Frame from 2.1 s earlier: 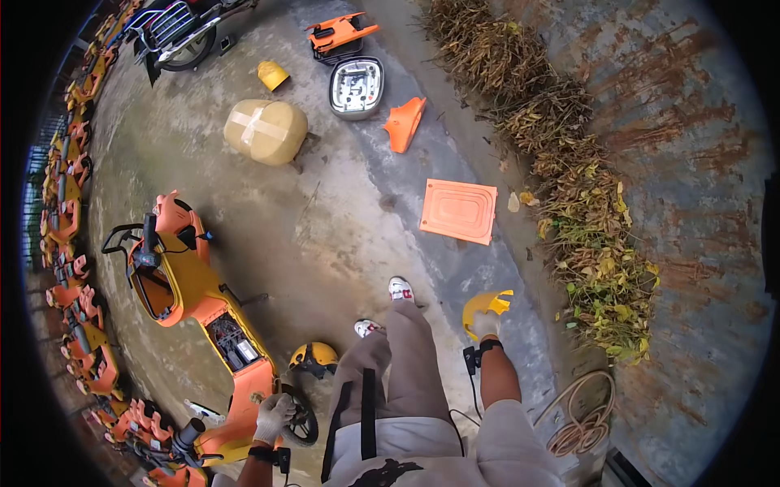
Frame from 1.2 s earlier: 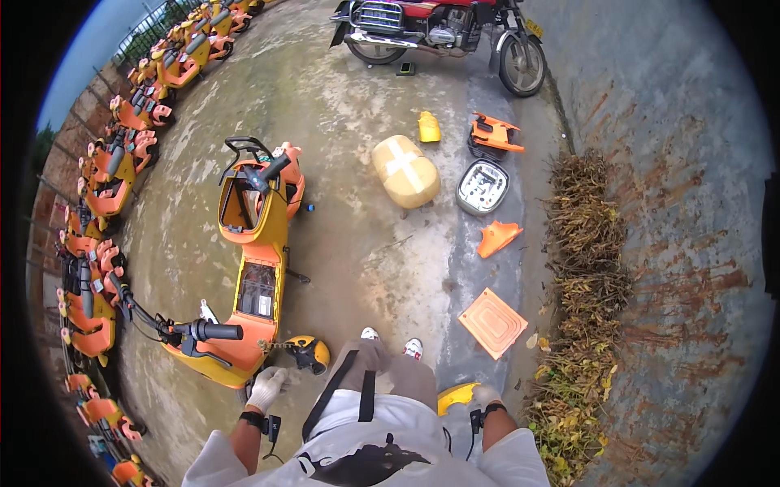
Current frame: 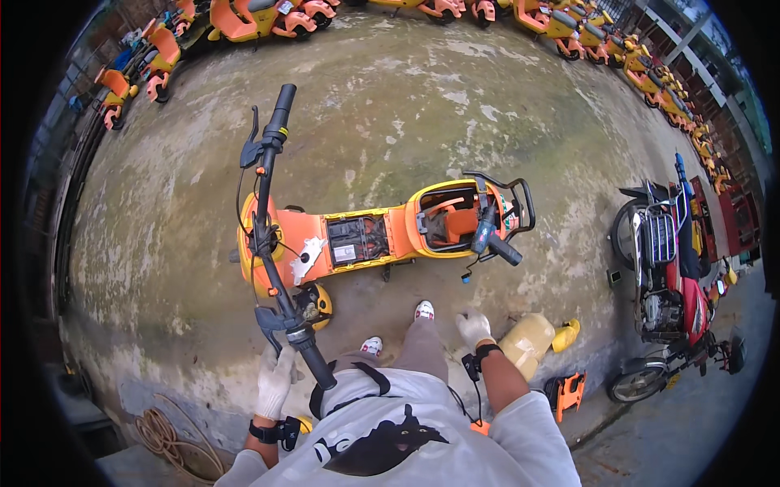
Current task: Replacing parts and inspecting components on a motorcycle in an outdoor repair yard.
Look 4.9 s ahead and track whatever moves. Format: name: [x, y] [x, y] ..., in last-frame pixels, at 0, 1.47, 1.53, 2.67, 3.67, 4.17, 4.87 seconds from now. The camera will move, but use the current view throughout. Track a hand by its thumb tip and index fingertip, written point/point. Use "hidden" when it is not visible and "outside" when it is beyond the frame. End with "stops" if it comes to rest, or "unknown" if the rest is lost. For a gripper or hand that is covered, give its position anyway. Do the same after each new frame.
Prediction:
small yellow plastic stem cover: [273, 237] [280, 237] [282, 232] [350, 266] [376, 285] [375, 377] [396, 466]
left hand: [291, 349]/[291, 344] [319, 367]/[276, 342] [312, 369]/[273, 341] [487, 316]/[500, 264] outside/[463, 486] [478, 443]/[481, 440] [513, 412]/[512, 409]
right hand: [463, 318]/[464, 314] [295, 272]/[296, 271] [296, 268]/[298, 265] [365, 270]/[354, 253] [376, 254]/[363, 243] [360, 349]/[366, 330] [403, 435]/[404, 435]

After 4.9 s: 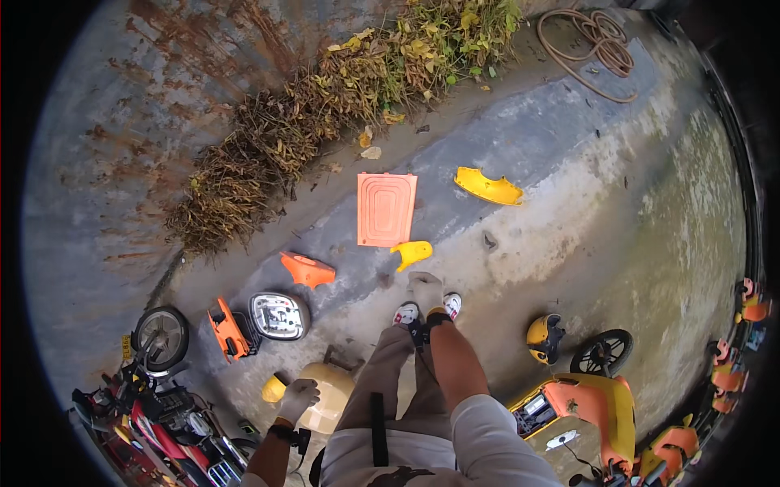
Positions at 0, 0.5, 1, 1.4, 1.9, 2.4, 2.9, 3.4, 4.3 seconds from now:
left hand: [316, 388]/[317, 385] [469, 233]/[477, 224] [636, 329]/[640, 327] [639, 456]/[651, 456] outside outside outside outside outside
right hand: [415, 278]/[411, 275] [414, 381]/[409, 379] [524, 457]/[501, 450] outside outside outside outside outside outside

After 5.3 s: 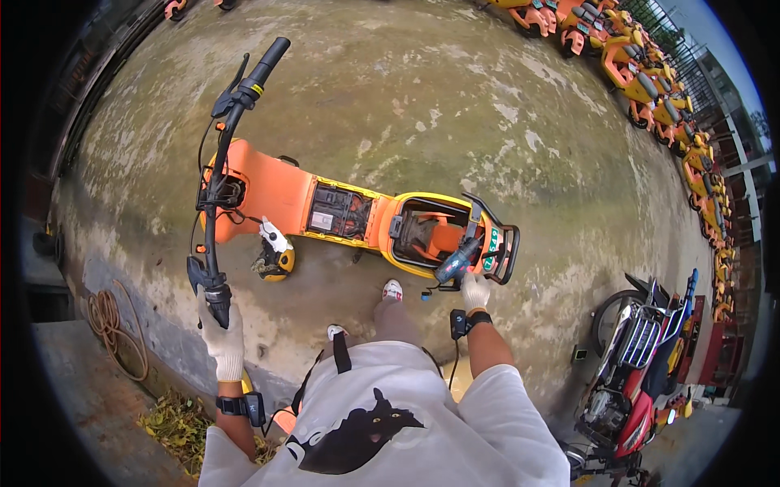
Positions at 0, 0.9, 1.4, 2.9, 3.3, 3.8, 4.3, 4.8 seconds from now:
left hand: [234, 308]/[204, 286] [430, 264]/[422, 275] [372, 264]/[366, 252] [250, 347]/[217, 323] [251, 405]/[251, 402] [198, 349]/[202, 351] [169, 259]/[172, 256] [244, 157]/[254, 152]
right hand: [472, 274]/[473, 277] [433, 184]/[428, 181] [421, 226]/[423, 221] [431, 279]/[441, 266] [357, 278]/[356, 279] [264, 284]/[274, 278] [262, 311]/[284, 297] [234, 287]/[251, 290]

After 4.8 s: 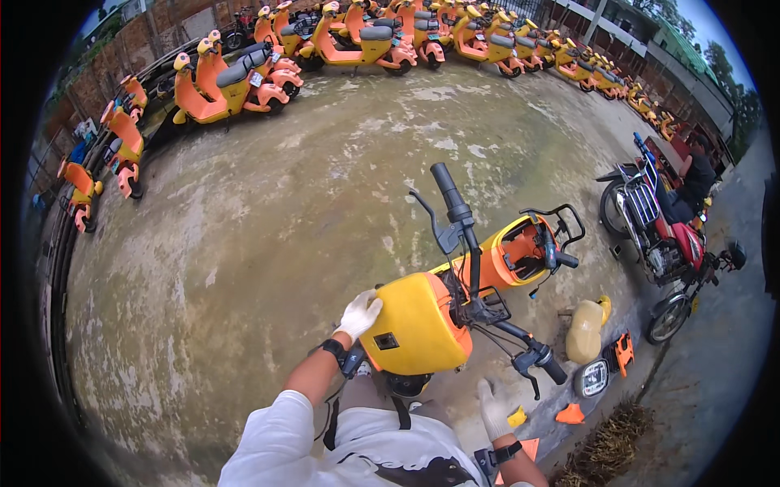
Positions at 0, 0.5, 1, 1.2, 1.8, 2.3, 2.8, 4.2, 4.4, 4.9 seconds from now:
left hand: [381, 302]/[375, 295] [373, 299]/[374, 304] [359, 325]/[365, 334] [358, 326]/[363, 334] [324, 339]/[324, 347] [244, 401]/[246, 402] [215, 377]/[215, 377] [344, 251]/[343, 257] [363, 277]/[359, 281] [393, 298]/[387, 319]
right hand: [486, 384]/[490, 376] [484, 355]/[483, 351] [497, 370]/[487, 365] [497, 372]/[485, 368] [448, 355]/[475, 344] [443, 338]/[466, 327] [410, 353]/[424, 346] [392, 336]/[419, 350] [402, 337]/[428, 363] [411, 348]/[437, 362]

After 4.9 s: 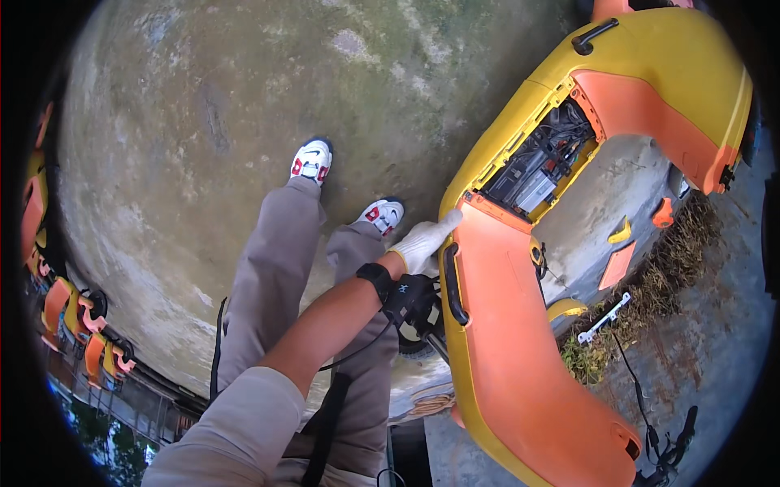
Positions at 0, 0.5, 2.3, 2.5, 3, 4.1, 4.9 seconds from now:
long yellow scooter side panel: [455, 197] [455, 197] [455, 197] [455, 197] [455, 197] [480, 141] [451, 162]
left hand: [462, 211]/[461, 236] [458, 222]/[460, 249] [452, 228]/[452, 258] [456, 230]/[433, 259] [205, 203]/[207, 219] [80, 162]/[88, 174] outside
right hand: [573, 481]/[597, 486] [522, 473]/[550, 468] [403, 353]/[397, 339] [399, 349]/[395, 336] [352, 313]/[349, 304] [502, 107]/[517, 124] [459, 112]/[471, 123]

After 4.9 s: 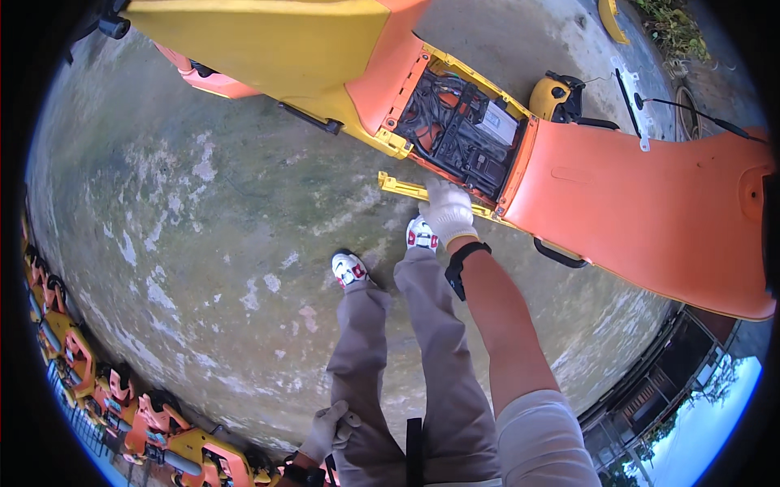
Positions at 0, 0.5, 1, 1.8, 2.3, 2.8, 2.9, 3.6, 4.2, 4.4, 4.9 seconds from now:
left hand: [344, 404]/[357, 424] [403, 322]/[394, 303] [479, 211]/[480, 196] [459, 215]/[461, 208] [473, 218]/[477, 212] [472, 218]/[474, 215] [473, 216]/[474, 212] [472, 217]/[478, 203] [391, 317]/[394, 310] [342, 325]/[344, 325] [286, 403]/[292, 402]
right hand: [426, 203]/[434, 188] [461, 246]/[465, 232] [530, 208]/[511, 197] [499, 204]/[481, 189] [500, 208]/[481, 196] [507, 214]/[485, 200] [507, 213]/[489, 200] [502, 221]/[515, 220] [612, 262]/[616, 250] [605, 267]/[613, 261] [492, 321]/[488, 312]

